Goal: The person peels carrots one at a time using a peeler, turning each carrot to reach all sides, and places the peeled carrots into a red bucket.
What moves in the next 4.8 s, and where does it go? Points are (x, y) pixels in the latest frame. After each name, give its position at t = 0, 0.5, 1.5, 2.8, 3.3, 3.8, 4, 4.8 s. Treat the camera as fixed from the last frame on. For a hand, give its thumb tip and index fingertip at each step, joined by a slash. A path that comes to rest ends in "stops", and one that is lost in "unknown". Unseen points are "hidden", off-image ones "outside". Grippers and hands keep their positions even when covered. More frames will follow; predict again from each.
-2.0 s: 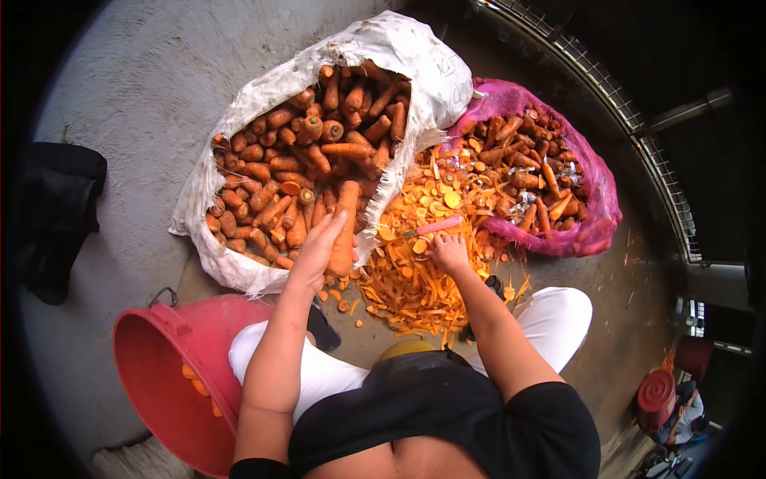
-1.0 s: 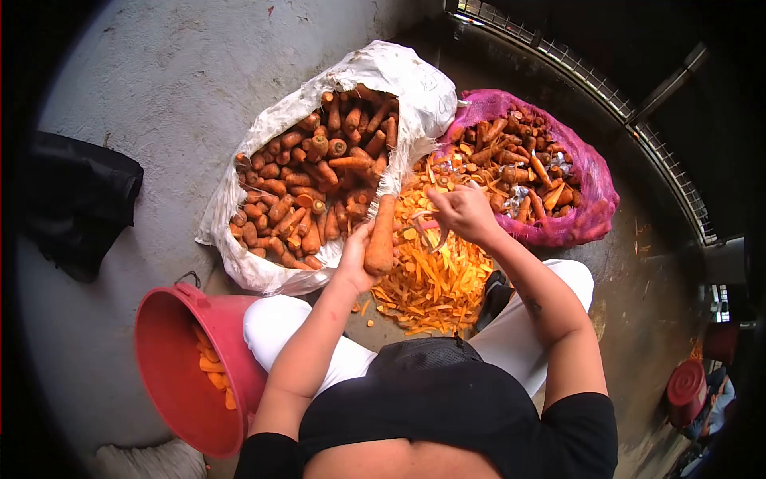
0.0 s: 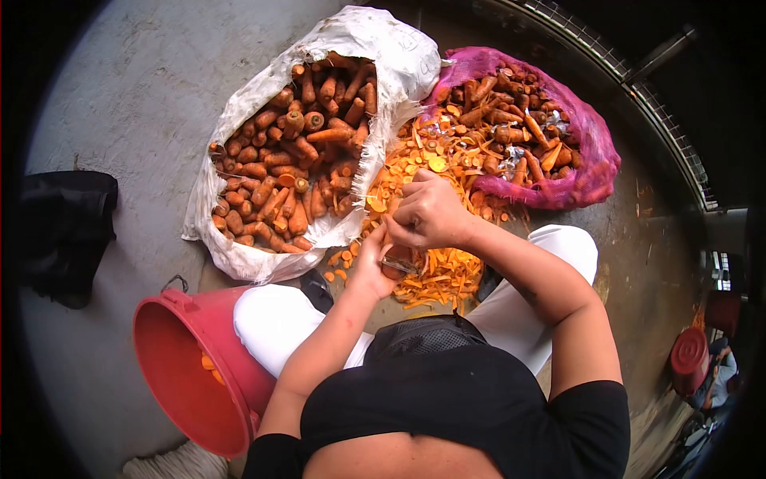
large carrot: (397, 249) (395, 257) (391, 239) (377, 231) (385, 236) (390, 250) (389, 246) (385, 232)
pale Y-shaped peeler: (405, 248) (403, 227) (404, 239) (408, 187) (400, 237) (413, 187) (441, 154) (400, 238)
left hand: (383, 218)/(405, 220) (378, 235)/(401, 239) (377, 216)/(395, 216) (361, 216)/(385, 217) (371, 216)/(392, 215) (376, 230)/(399, 240) (374, 224)/(403, 232) (378, 207)/(398, 210)
right hand: (393, 220)/(420, 228) (397, 200)/(419, 208) (396, 209)/(419, 219) (406, 152)/(415, 174) (388, 206)/(410, 215) (408, 161)/(420, 176) (442, 134)/(449, 150) (392, 203)/(413, 216)

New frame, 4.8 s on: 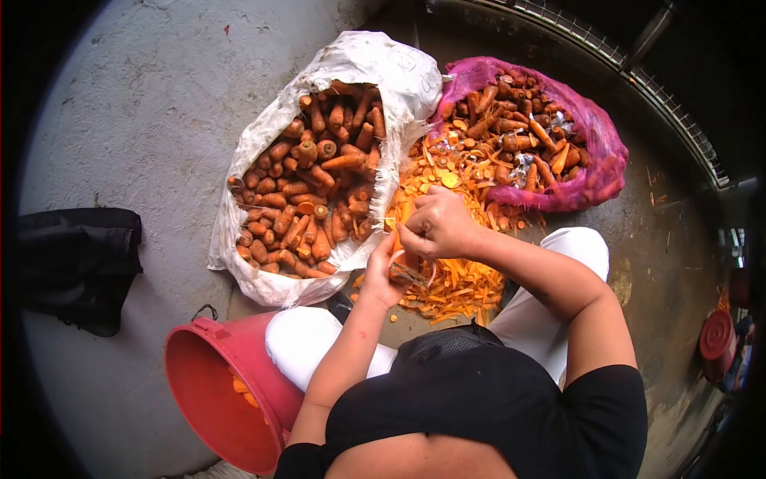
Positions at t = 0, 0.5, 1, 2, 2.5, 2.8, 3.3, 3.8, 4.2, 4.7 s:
pale Y-shaped peeler: (415, 259) (434, 190) (415, 248) (441, 179) (414, 261) (414, 262) (435, 186) (414, 257) (452, 188) (414, 259)
left hand: (394, 231)/(413, 232) (393, 247)/(415, 251) (382, 239)/(401, 237) (387, 243)/(409, 242) (392, 238)/(410, 238) (392, 242)/(408, 239) (388, 239)/(413, 244) (395, 238)/(413, 236) (398, 246)/(421, 252) (391, 237)/(410, 237)
right hand: (404, 227)/(426, 237) (426, 167)/(441, 185) (405, 218)/(424, 229) (438, 155)/(441, 170) (404, 231)/(425, 242) (404, 229)/(423, 239) (435, 163)/(438, 180) (405, 229)/(426, 239) (451, 159)/(463, 174) (404, 227)/(425, 239)

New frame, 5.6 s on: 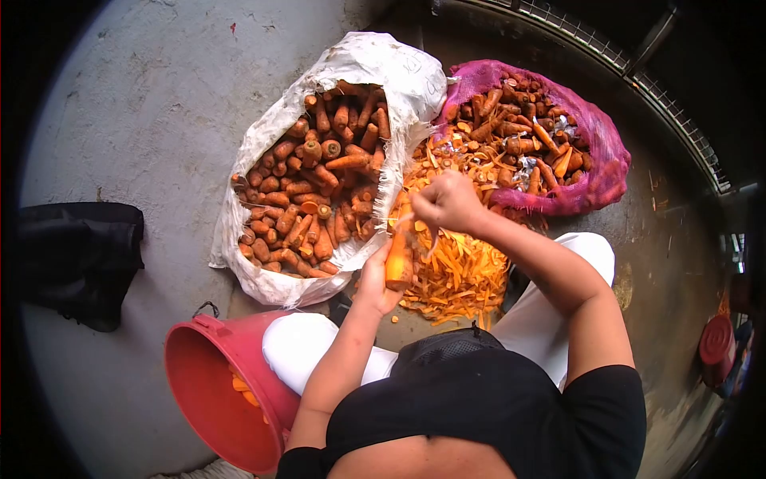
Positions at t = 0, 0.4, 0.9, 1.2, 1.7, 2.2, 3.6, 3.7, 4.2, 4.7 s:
pale Y-shaped peeler: (421, 234) (416, 262) (446, 167) (414, 252) (418, 255) (423, 214) (416, 254) (417, 255) (441, 180) (417, 255)
right hand: (415, 195)/(424, 211) (405, 232)/(425, 240) (453, 146)/(455, 163) (406, 221)/(426, 233) (409, 219)/(427, 231) (420, 183)/(429, 198) (409, 222)/(430, 232) (410, 223)/(429, 233) (439, 153)/(442, 171) (409, 223)/(430, 234)

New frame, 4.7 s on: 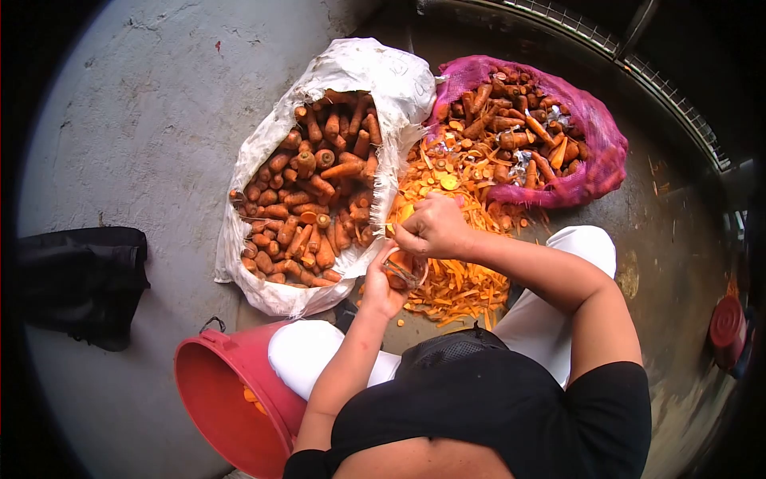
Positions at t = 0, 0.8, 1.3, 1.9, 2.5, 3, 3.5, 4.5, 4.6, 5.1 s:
pale Y-shaped peeler: (408, 261) (406, 268) (438, 166) (408, 263) (427, 176) (410, 263) (428, 198) (445, 163) (440, 169) (408, 242)
left hand: (389, 241)/(407, 238) (386, 246)/(405, 243) (391, 251)/(421, 256) (387, 245)/(410, 246) (388, 253)/(407, 247) (386, 252)/(404, 242) (383, 255)/(410, 257) (382, 263)/(403, 255) stops
right hand: (398, 230)/(421, 239) (395, 237)/(415, 246) (442, 154)/(455, 167) (397, 236)/(419, 243) (431, 157)/(435, 176) (399, 232)/(419, 241) (426, 169)/(438, 186) (439, 135)/(458, 153) (437, 138)/(450, 156) (397, 214)/(420, 222)

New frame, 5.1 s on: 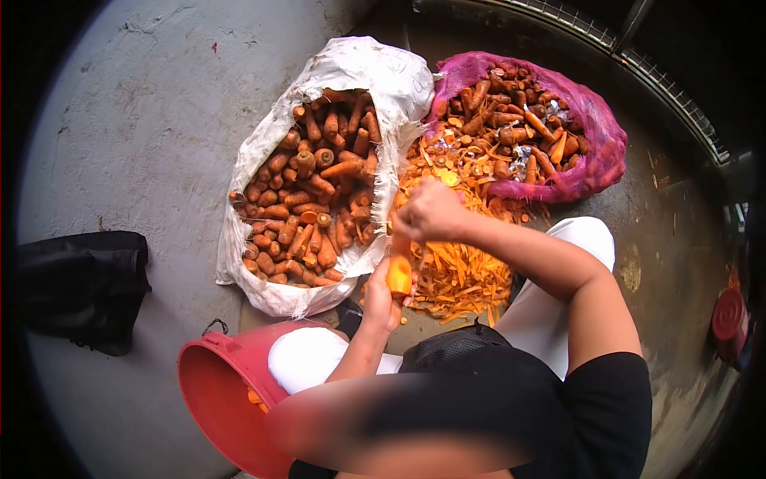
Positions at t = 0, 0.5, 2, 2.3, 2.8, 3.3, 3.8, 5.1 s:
large carrot: (400, 256) (380, 239) (389, 241) (397, 242) (370, 248) (369, 243) (382, 252) (389, 260)
pale Y-shaped peeler: (410, 239) (413, 176) (402, 247) (456, 181) hidden hidden hidden (473, 239)
pink-handled knife: (436, 209) (436, 209) (436, 209) (436, 209) (436, 209) (434, 200) (434, 225) (454, 260)
left hand: (384, 259)/(404, 256) (363, 245)/(386, 244) (368, 250)/(386, 242) (380, 248)/(397, 239) (382, 245)/(385, 242) (380, 243)/(376, 233) (401, 253)/(389, 237) (412, 254)/(399, 243)
right hand: (399, 211)/(422, 219) (410, 155)/(420, 182) (384, 218)/(403, 225) (452, 162)/(465, 175) (437, 223)/(437, 209) (443, 210)/(441, 203) (426, 210)/(420, 212) (454, 260)/(439, 252)

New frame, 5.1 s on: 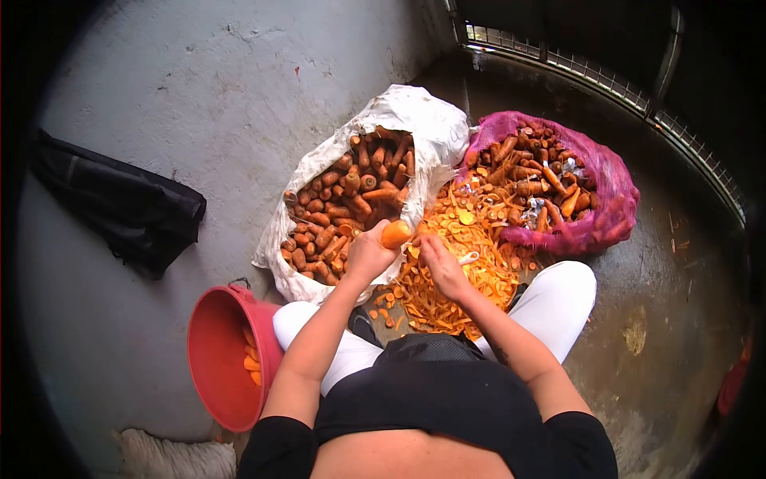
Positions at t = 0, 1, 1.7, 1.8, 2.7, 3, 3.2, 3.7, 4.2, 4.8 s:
large carrot: (383, 243) (377, 250) (379, 255) (379, 256) (360, 271) (367, 280) (367, 276) (375, 261) (281, 258) hidden
pink-handled knife: (420, 241) (406, 248) (408, 249) (409, 250) (428, 243) (412, 245) (404, 247) (403, 249) (400, 252) (385, 260)
left hand: (400, 243)/(393, 233) (380, 247)/(381, 238) (386, 258)/(386, 247) (387, 254)/(387, 244) (328, 231)/(380, 257) (330, 261)/(392, 290) (333, 261)/(388, 284) (377, 249)/(363, 244) (272, 247)/(258, 247) (244, 264)/(229, 262)
right hand: (424, 245)/(419, 244) (412, 256)/(411, 267) (411, 255)/(412, 264) (411, 257)/(413, 266) (435, 240)/(436, 262) (422, 241)/(422, 262) (419, 244)/(419, 264) (420, 244)/(420, 265) (419, 248)/(422, 268) (408, 258)/(417, 275)

